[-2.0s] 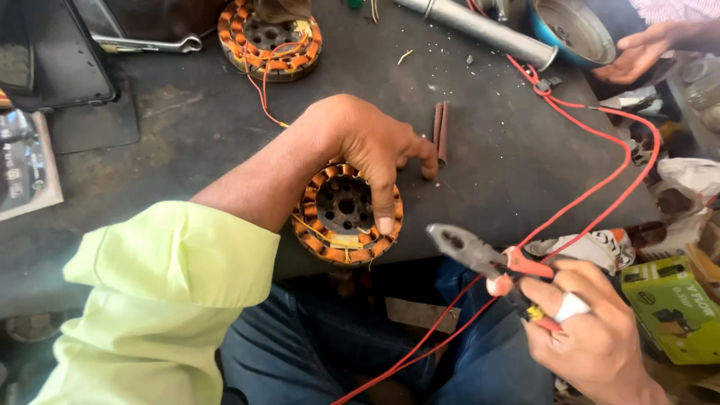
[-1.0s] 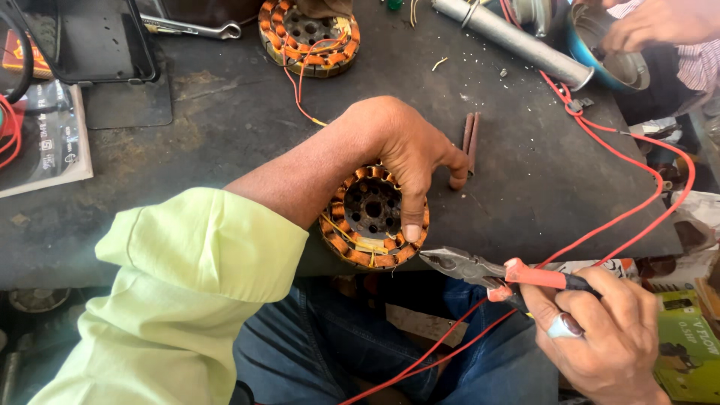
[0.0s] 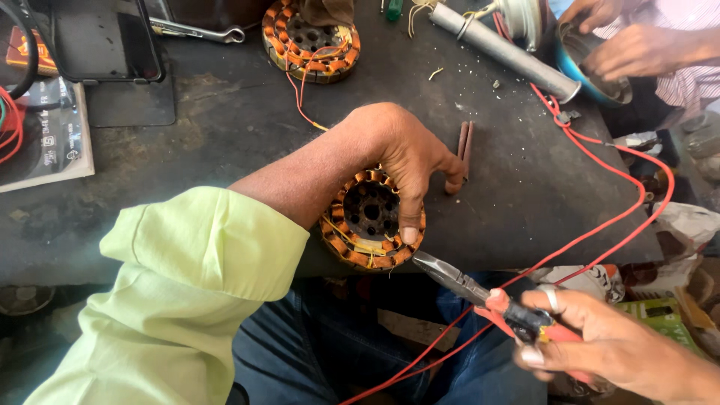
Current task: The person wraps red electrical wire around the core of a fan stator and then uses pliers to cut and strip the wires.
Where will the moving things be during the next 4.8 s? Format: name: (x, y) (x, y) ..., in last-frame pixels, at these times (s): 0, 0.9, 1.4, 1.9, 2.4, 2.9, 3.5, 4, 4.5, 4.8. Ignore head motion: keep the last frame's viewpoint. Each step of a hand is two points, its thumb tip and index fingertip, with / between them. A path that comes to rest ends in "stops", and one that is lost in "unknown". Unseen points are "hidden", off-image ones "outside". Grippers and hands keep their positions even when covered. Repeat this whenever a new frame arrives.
pliers with orange-red and black handles: (492, 305) (497, 288) (492, 297) (501, 301) (502, 285) (500, 284) (495, 306) (509, 278) stops
right hand: (533, 358)/(507, 311) (541, 328)/(525, 305) (536, 347)/(524, 311) (528, 356)/(506, 308) (551, 326)/(529, 300) (560, 325)/(529, 295) (546, 359)/(520, 320) (561, 323)/(543, 301) (561, 321)/(540, 293) (562, 316)/(540, 296)

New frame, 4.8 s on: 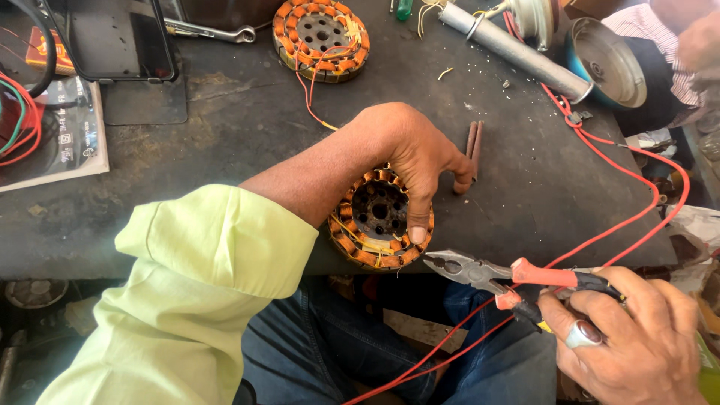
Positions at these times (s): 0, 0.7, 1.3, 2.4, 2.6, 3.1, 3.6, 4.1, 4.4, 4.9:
pliers with orange-red and black handles: (511, 282) (505, 295) (507, 284) (505, 298) (501, 305) (514, 283) (508, 286) (503, 302) (517, 288) (497, 190)
left hand: (405, 242)/(454, 193) (405, 244)/(455, 193) (406, 243)/(455, 193) (408, 242)/(455, 191) (407, 240)/(455, 191) (407, 240)/(455, 191) (407, 241)/(456, 192) (406, 241)/(456, 191) (403, 241)/(450, 191) (401, 231)/(432, 152)
right hand: (569, 323)/(546, 302) (555, 349)/(543, 312) (553, 337)/(544, 310) (548, 349)/(529, 312) (552, 366)/(528, 329) (561, 330)/(545, 311) (564, 337)/(544, 308) (557, 369)/(553, 317) (548, 348)/(531, 304) (510, 236)/(526, 210)

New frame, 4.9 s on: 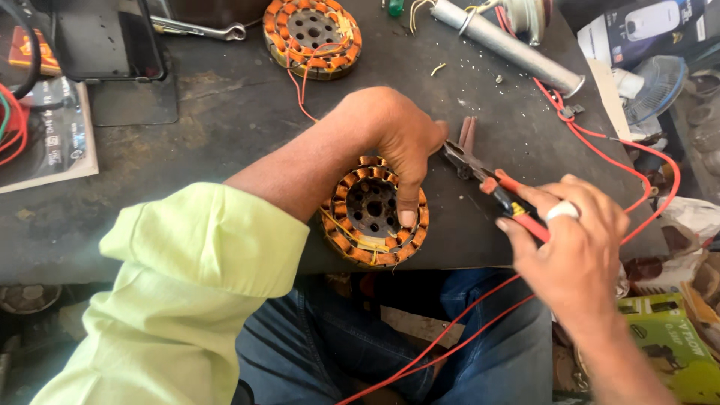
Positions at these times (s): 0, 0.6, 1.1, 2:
left hand: (396, 226)/(427, 144) (397, 228)/(434, 143) (397, 229)/(434, 149) (400, 230)/(421, 169)
right hand: (506, 229)/(522, 202) (430, 259)/(422, 247) (424, 265)/(430, 256) (423, 260)/(432, 247)

